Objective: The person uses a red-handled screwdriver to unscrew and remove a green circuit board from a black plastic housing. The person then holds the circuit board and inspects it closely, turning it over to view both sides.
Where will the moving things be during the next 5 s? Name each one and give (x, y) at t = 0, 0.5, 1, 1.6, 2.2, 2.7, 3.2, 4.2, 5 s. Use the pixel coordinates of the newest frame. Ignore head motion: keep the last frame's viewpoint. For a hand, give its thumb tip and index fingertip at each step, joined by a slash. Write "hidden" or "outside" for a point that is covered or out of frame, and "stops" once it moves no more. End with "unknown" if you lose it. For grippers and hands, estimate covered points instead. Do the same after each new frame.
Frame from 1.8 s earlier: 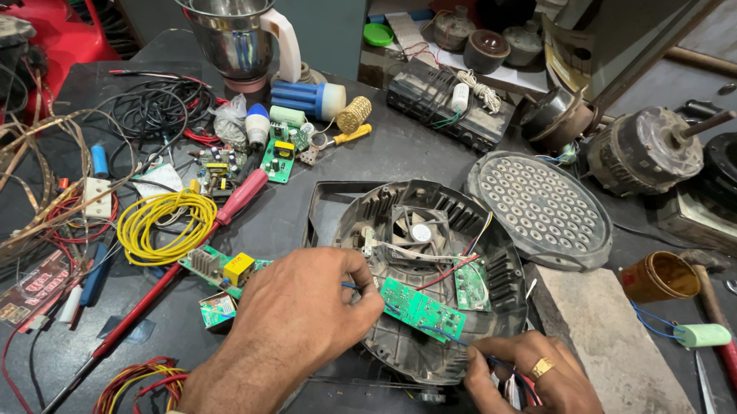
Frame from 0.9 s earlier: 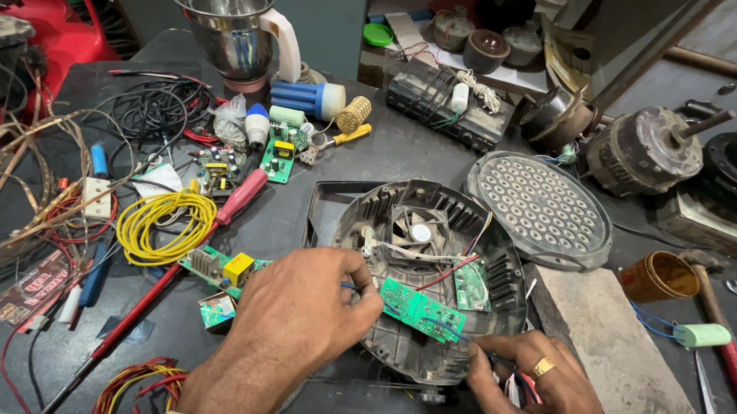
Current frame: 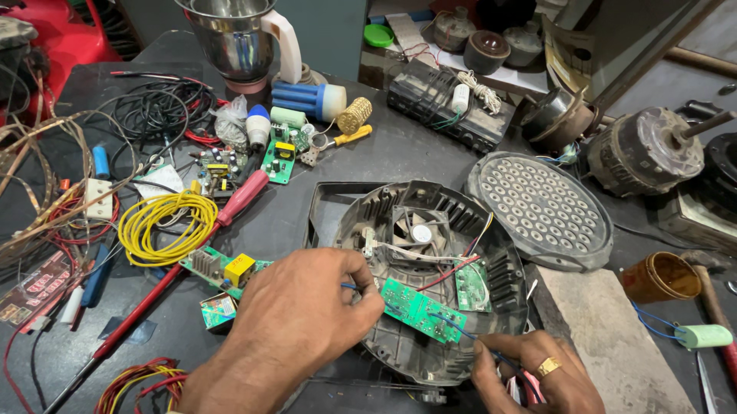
left hand: (374, 301)/(360, 288) (366, 283)/(361, 271) (369, 285)/(363, 276) stops
right hand: (479, 354)/(486, 341) (478, 353)/(487, 340) (476, 355)/(486, 341) (484, 346)/(490, 334) (481, 347)/(488, 332) (480, 348)/(487, 332) (481, 349)/(490, 337) (488, 346)/(501, 342) (491, 344)/(502, 340)

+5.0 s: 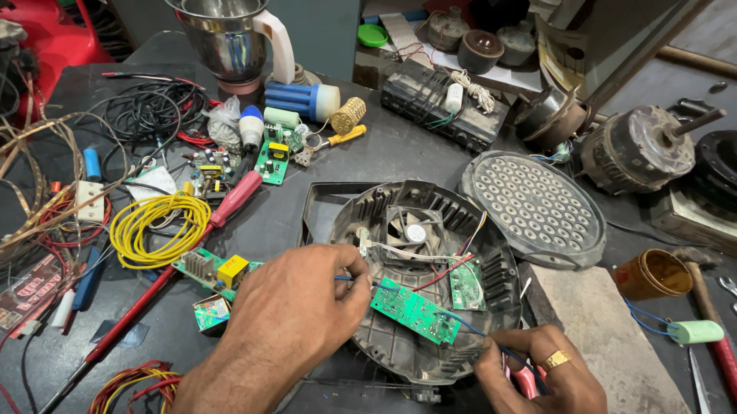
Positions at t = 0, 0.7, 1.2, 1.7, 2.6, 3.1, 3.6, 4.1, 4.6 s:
blue twin wire with orange plug: (342, 278) (342, 278) (343, 278) (342, 280) (341, 279) (341, 279) (343, 279) (344, 280) (388, 221)
left hand: (364, 289)/(358, 278) (362, 289)/(357, 280) (363, 290)/(358, 278) (364, 289)/(358, 280) (362, 288)/(356, 279) (361, 290)/(356, 279) (366, 289)/(359, 280) (368, 290)/(359, 281) (372, 235)/(355, 228)
right hand: (486, 342)/(497, 338) (485, 343)/(493, 338) (493, 344)/(501, 337) (498, 346)/(506, 340) (501, 344)/(512, 346) (497, 346)/(508, 348) (500, 349)/(509, 349) (502, 347)/(510, 349) (546, 317)/(554, 311)

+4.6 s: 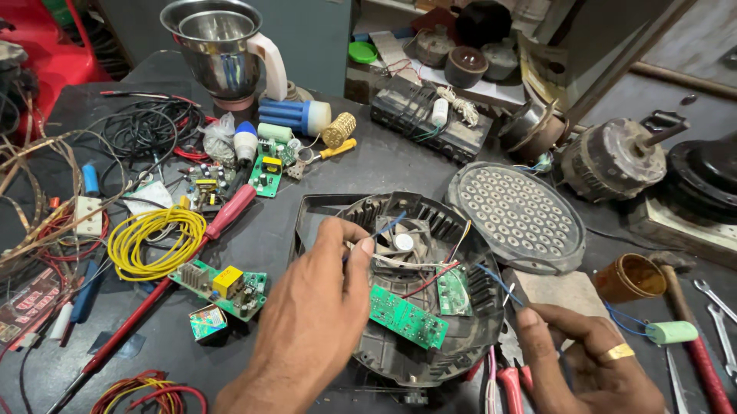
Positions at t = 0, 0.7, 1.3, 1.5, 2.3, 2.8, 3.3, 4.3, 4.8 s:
small red-handled screwdriver: (474, 369) (474, 369) (474, 369) (496, 355) (579, 300) (496, 291) (482, 284) stops
blue twin wire with orange plug: (381, 231) (433, 277) (406, 240) (362, 237) (354, 236) (358, 234) stops
left hand: (365, 244)/(350, 238) (429, 302)/(427, 290) (399, 280)/(390, 273) (344, 243)/(340, 236) (336, 230)/(332, 229) (340, 234)/(338, 232) stops
right hand: (530, 319)/(537, 314) (579, 311)/(591, 308) (569, 327)/(570, 316) (487, 384)/(497, 368) (636, 315)/(634, 308) (538, 268)/(532, 257) (516, 257)/(512, 250) (513, 256)/(508, 248) (510, 256)/(507, 249)

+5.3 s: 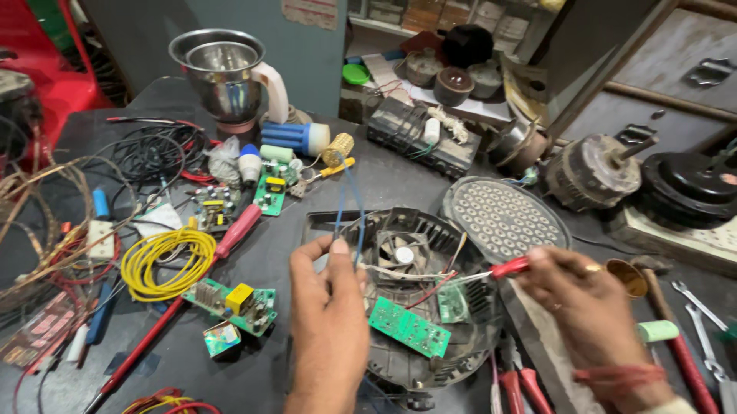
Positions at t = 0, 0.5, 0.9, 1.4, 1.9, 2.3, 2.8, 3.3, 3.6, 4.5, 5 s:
small red-handled screwdriver: (493, 273) (570, 348) (582, 295) (582, 295) (582, 295) (582, 295) (582, 295) hidden hidden (542, 301) (559, 313)
blue twin wire with orange plug: (359, 241) (364, 237) (338, 232) (253, 237) (362, 226) (377, 220) (373, 226) (392, 298) (230, 193) (159, 227) (209, 225)
left hand: (342, 249)/(340, 245) (342, 245)/(339, 243) (316, 244)/(313, 241) (238, 247)/(234, 246) (338, 236)/(339, 233) (355, 224)/(355, 229) (363, 241)/(386, 245) (378, 252)/(392, 243) (266, 210)/(281, 213) (139, 221)/(125, 227) (312, 234)/(303, 217)
right hand: (545, 260)/(538, 255) (616, 365)/(627, 369) (564, 348)/(576, 346) (678, 337)/(696, 343) (677, 347)/(697, 364) (711, 348)/(714, 358) (683, 307)/(649, 295) (248, 114)/(223, 114) (385, 126)/(384, 117) (560, 324)/(567, 297) (577, 339)/(575, 308)

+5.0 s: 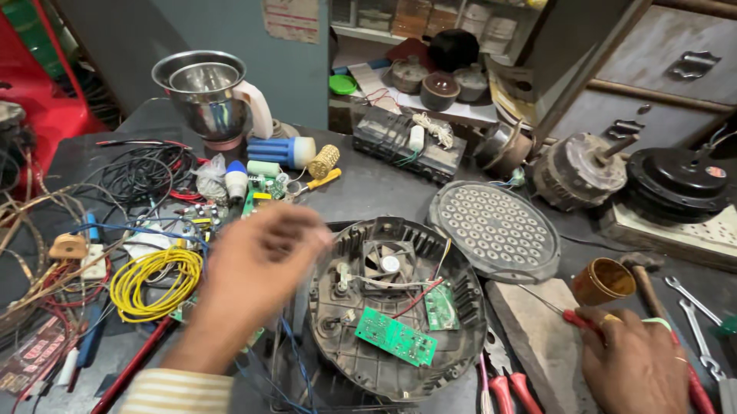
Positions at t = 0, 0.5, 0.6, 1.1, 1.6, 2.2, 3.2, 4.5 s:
long green circuit board: (395, 337) (405, 336) (404, 336) (410, 339) (412, 342) (413, 343) (418, 289) (423, 299)
small red-handled screwdriver: (568, 315) (534, 316) (495, 323) (470, 326) (471, 323) (473, 320) (578, 275) (492, 306)
left hand: (317, 243)/(308, 226) (367, 356)/(392, 300) (365, 355)/(391, 300) (368, 344)/(387, 307) (371, 349)/(392, 311) (371, 353)/(390, 316) (393, 313)/(391, 293) (404, 322)/(384, 290)
right hand: (586, 340)/(584, 310) (585, 321)/(582, 301) (537, 323)/(531, 302) (496, 317)/(490, 302) (498, 313)/(494, 294) (503, 312)/(499, 296) (621, 279)/(610, 277) (533, 300)/(524, 297)

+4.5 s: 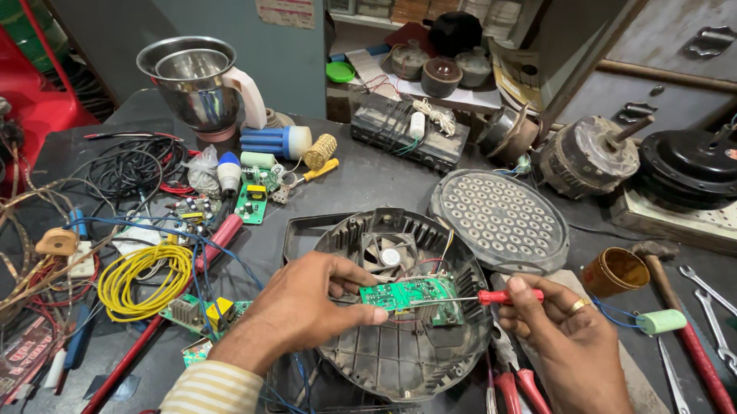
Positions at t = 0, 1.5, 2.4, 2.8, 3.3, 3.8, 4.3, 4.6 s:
small red-handled screwdriver: (480, 297) (495, 284) (447, 309) (443, 311) (445, 313) (443, 312) (437, 313) (435, 314)
right hand: (522, 289)/(513, 285) (539, 279)/(532, 282) (481, 308)/(483, 307) (477, 313)/(480, 313) (479, 315)/(480, 310) (476, 314)/(478, 312) (472, 314)/(475, 312) (470, 315)/(471, 312)

